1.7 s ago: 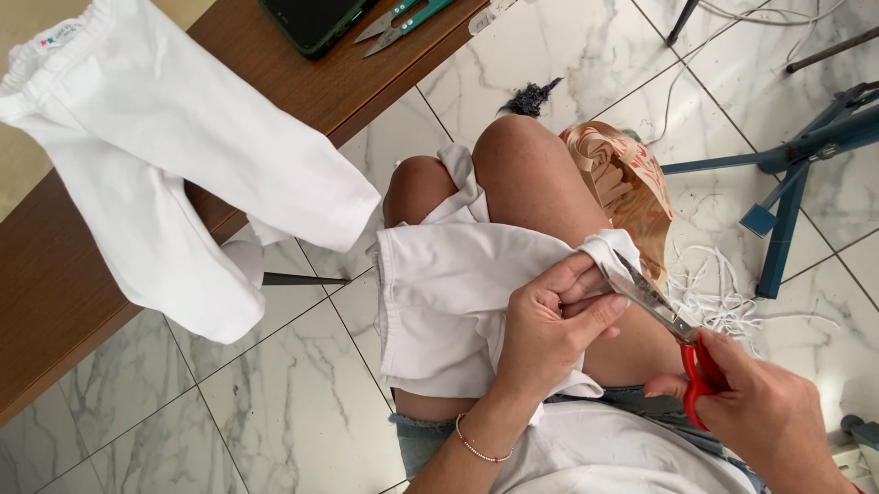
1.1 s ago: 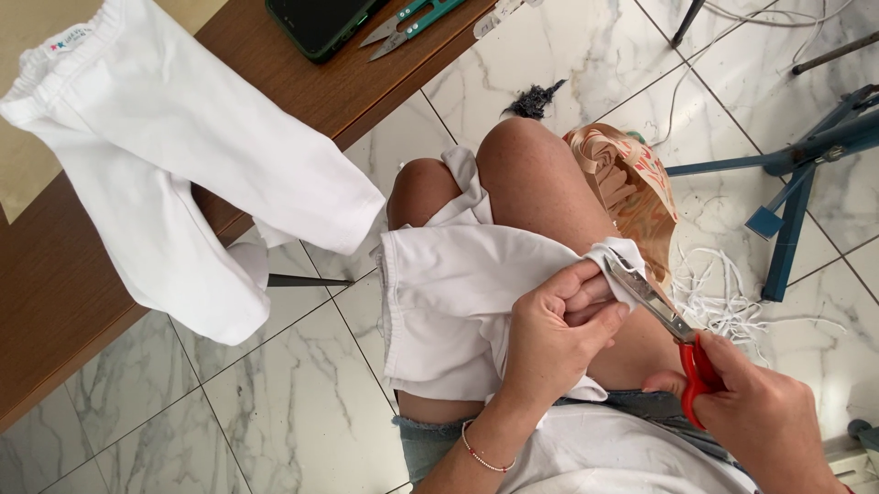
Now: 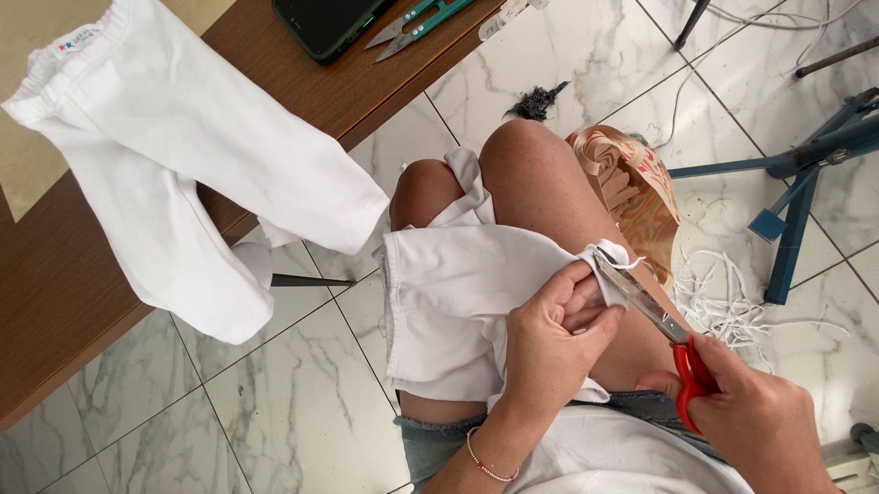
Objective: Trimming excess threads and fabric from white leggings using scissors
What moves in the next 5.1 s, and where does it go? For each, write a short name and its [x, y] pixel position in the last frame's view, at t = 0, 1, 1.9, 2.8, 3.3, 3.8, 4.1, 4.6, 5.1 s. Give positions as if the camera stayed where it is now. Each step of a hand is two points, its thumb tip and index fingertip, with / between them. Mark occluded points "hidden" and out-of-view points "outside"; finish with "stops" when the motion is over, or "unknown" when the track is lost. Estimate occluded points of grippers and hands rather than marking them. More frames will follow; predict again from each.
red-handled scissors: [679, 336] [681, 339] [709, 281] [706, 285] [673, 283] [661, 271] [684, 271] [688, 327] [675, 332]
white leggings: [470, 302] [466, 301] [475, 304] [472, 305] [480, 308] [484, 296] [494, 304] [458, 298] [440, 299]
left hand: [620, 309]/[610, 257] [605, 295]/[602, 258] [603, 310]/[587, 333] [595, 309]/[589, 302] [576, 311]/[563, 347] [562, 323]/[592, 307] [561, 321]/[632, 280] [523, 250]/[544, 215] [471, 238]/[544, 206]
right hand: [645, 380]/[693, 359] [657, 389]/[703, 366] [625, 314]/[669, 335] [632, 311]/[660, 309] [618, 309]/[649, 304] [610, 300]/[641, 297] [645, 313]/[658, 297] [663, 375]/[690, 358] [652, 380]/[686, 344]

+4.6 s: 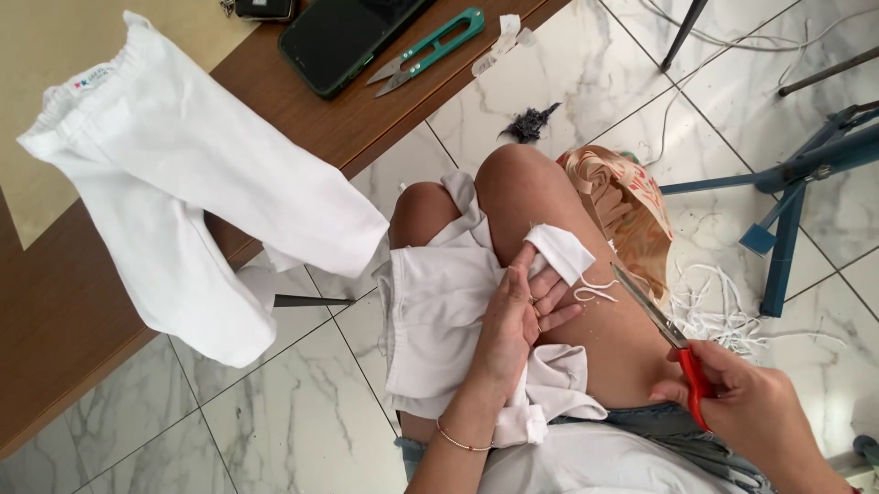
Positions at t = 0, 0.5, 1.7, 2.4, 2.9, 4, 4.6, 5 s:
red-handled scissors: [679, 343] [666, 348] [663, 327] [658, 333] [653, 327] [665, 323] [661, 322] [763, 318]
white leggings: [453, 318] [435, 320] [448, 318] [444, 318] [458, 325] stops
left hand: [514, 272]/[535, 236] [463, 262]/[534, 229] [493, 292]/[561, 240] [563, 274]/[562, 246] [603, 303]/[570, 243] [600, 305]/[575, 249] [606, 304]/[585, 251] [599, 318]/[589, 271]
right hand: [656, 391]/[682, 373] [645, 396]/[678, 360] [633, 375]/[678, 340] [635, 377]/[688, 371] [621, 376]/[670, 347] [627, 367]/[684, 335] [633, 367]/[676, 334] [674, 345]/[725, 343]

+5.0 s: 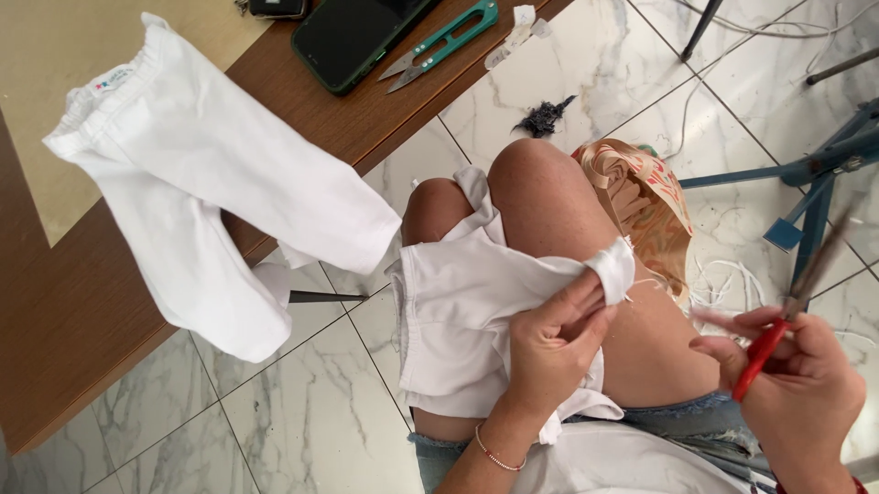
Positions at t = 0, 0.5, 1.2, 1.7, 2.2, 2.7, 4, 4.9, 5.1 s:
red-handled scissors: [788, 313] [844, 294] [606, 404] [598, 398] stops
green thread snips: [441, 44] [441, 44] [441, 44] [441, 44] [441, 44] [441, 44] [441, 44] [610, 339] [624, 345]
white leggings: [474, 316] [484, 311] [471, 305] [475, 307] [478, 306] [483, 305] [462, 301] [466, 292] [476, 290]
left hand: [615, 312]/[605, 264] [626, 348]/[632, 299] [598, 313]/[591, 294] [572, 319]/[584, 336] [581, 332]/[591, 346] [538, 336]/[550, 358] [520, 336]/[530, 331] [536, 323]/[528, 350] [553, 325]/[537, 355]
right hand: [693, 340]/[747, 338] [730, 288]/[781, 300] [661, 422]/[605, 391] [676, 349]/[661, 344] [638, 328]/[619, 326] [623, 352]/[629, 350] [584, 345]/[582, 371] [619, 361]/[611, 328] [630, 370]/[641, 348]

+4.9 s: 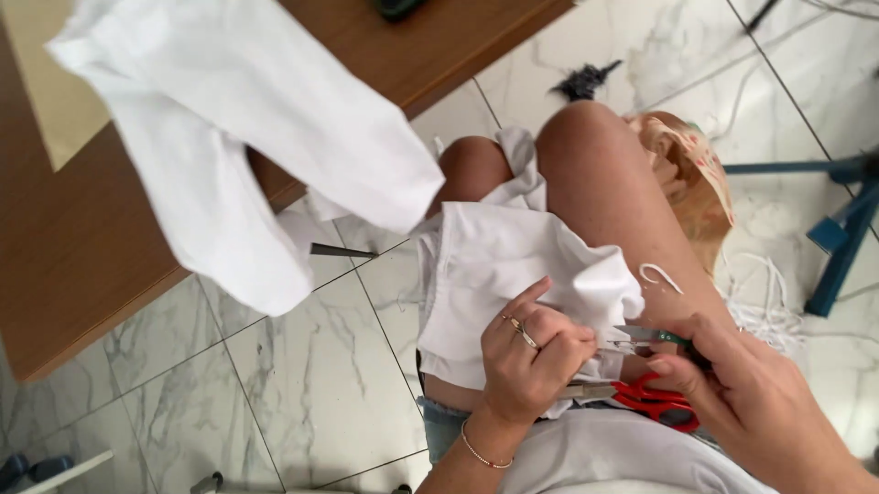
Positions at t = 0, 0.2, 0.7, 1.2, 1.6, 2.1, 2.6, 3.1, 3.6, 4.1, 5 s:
green thread snips: [659, 343] [670, 350] [652, 349] [813, 390] outside [839, 323] hidden hidden hidden hidden [735, 362]
white leggings: [511, 277] [522, 276] [526, 276] [537, 280] [547, 290] [552, 290] [553, 304] [539, 265] [592, 275] [592, 349] [12, 301]
left hand: [589, 321]/[574, 348] [608, 325]/[583, 355] [614, 326]/[591, 360] [664, 320]/[702, 319] [725, 326]/[707, 333] [493, 282]/[462, 264] [483, 312]/[449, 296] [454, 316]/[408, 296] [474, 350]/[449, 352] outside outside
right hand: [662, 366]/[657, 329] [669, 375]/[684, 353] [669, 369]/[678, 370] [729, 356]/[727, 341] outside [762, 307]/[804, 333] [760, 276]/[760, 273] [691, 256]/[696, 230] [771, 238]/[775, 219] [797, 277]/[788, 271] [671, 341]/[701, 381]

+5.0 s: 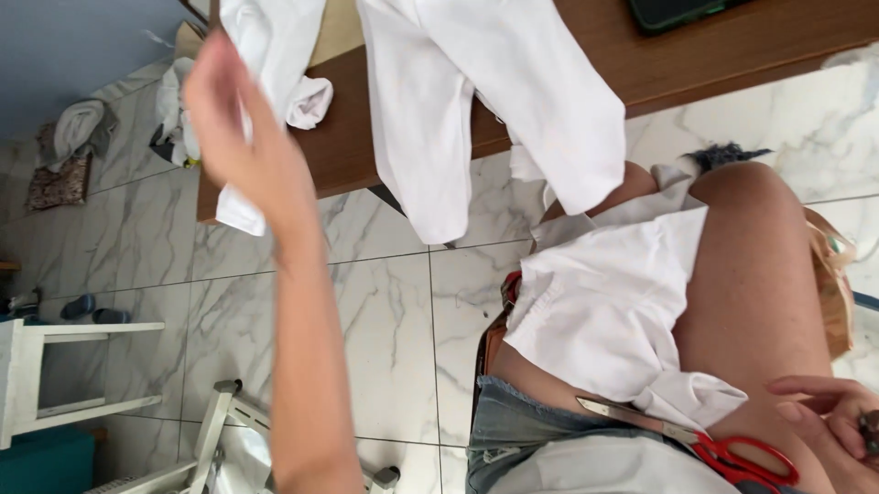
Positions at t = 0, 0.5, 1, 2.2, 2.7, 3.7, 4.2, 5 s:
green thread snips: [868, 431] [611, 309] [576, 288] [610, 276] [597, 296] [720, 287] [806, 414] outside
white leggings: [611, 309] [608, 284] [598, 273] [593, 287] [593, 287] [593, 287] [616, 285] [624, 306]
left hand: [251, 90]/[235, 71] [541, 289]/[528, 285] [511, 275]/[515, 280] [455, 288]/[445, 273] [483, 285]/[484, 291] [490, 287]/[487, 279] [732, 360]/[704, 371] [759, 455]/[748, 447]
right hand: [786, 398]/[808, 447] [586, 325]/[600, 316] [565, 302]/[582, 293] [601, 283]/[615, 301] [582, 304]/[606, 322] [709, 298]/[719, 325] [744, 404]/[803, 443] [802, 475]/outside

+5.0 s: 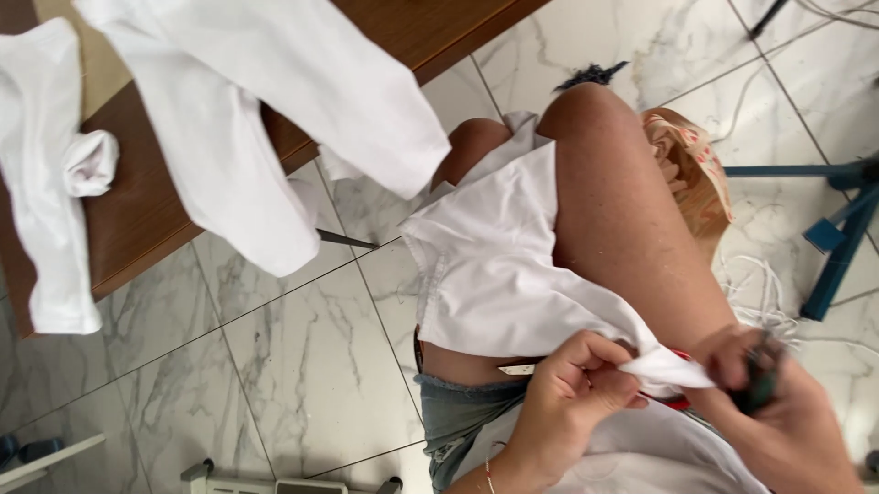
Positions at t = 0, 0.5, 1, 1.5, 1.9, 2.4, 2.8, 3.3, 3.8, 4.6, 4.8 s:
green thread snips: [760, 370] [679, 340] [675, 331] [668, 360] [714, 436] [713, 436] [719, 421] [728, 394] [675, 414] [708, 406] [700, 396]
left hand: [637, 379]/[630, 372] [631, 359]/[613, 338] [617, 345]/[614, 326] [607, 351]/[621, 328] [606, 355]/[588, 358] [627, 373]/[632, 384] [620, 361]/[612, 391] [593, 369]/[607, 385] [587, 372]/[598, 386] [611, 366]/[604, 378] [629, 364]/[612, 368]
right hand: [686, 378]/[729, 391] [662, 360]/[644, 366] [652, 347]/[620, 353] [630, 390]/[615, 342] [677, 387]/[679, 382] [655, 413]/[679, 405] [697, 390]/[670, 388] [720, 398]/[691, 376] [661, 433]/[664, 397] [668, 444]/[670, 375] [656, 400]/[668, 361]

